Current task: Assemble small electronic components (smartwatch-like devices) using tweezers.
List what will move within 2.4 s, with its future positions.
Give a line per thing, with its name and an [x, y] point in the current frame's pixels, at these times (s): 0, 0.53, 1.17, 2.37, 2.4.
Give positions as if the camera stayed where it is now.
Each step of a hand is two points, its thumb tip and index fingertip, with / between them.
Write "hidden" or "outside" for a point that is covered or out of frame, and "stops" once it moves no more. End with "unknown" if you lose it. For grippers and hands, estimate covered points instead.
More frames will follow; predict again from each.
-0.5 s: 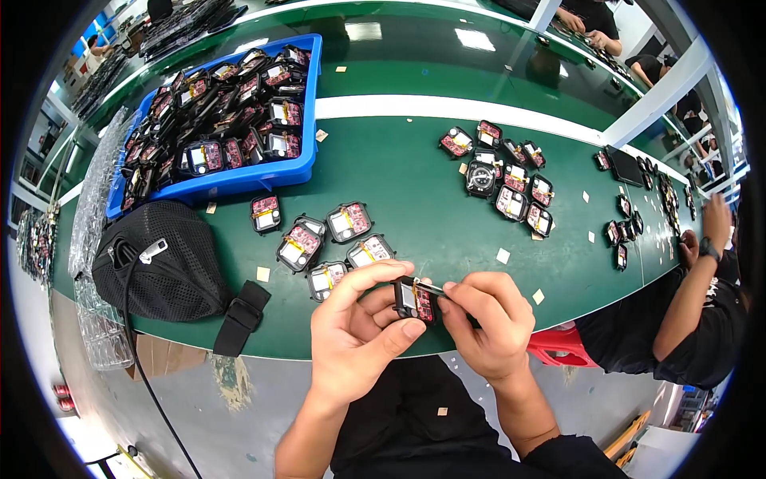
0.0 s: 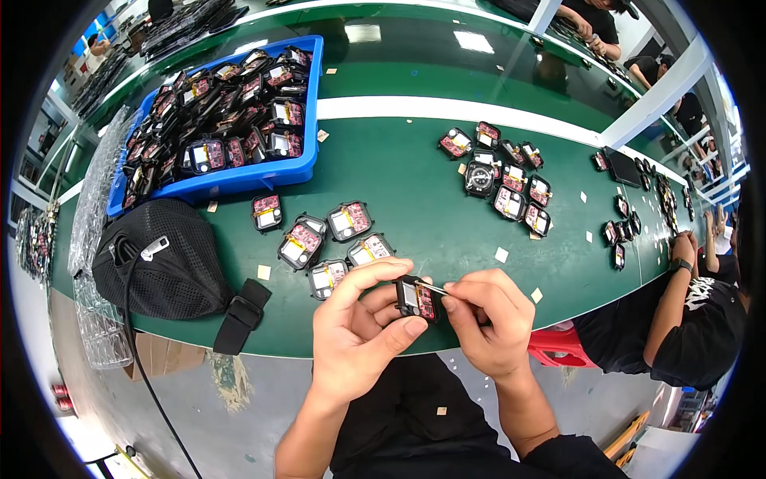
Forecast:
black smartwatch module with pink circuit board: [416, 298] [418, 297] [411, 292] [452, 276] [448, 284]
metal tweezers: [442, 291] [441, 290] [431, 289] [472, 311] [473, 319]
left hand: [421, 328]/[401, 267] [420, 322]/[404, 265] [419, 314]/[399, 261] [387, 301]/[375, 265] [405, 311]/[392, 269]
right hand: [443, 299]/[449, 289] [443, 297]/[449, 287] [437, 298]/[438, 289] [449, 302]/[474, 283] [444, 311]/[471, 290]

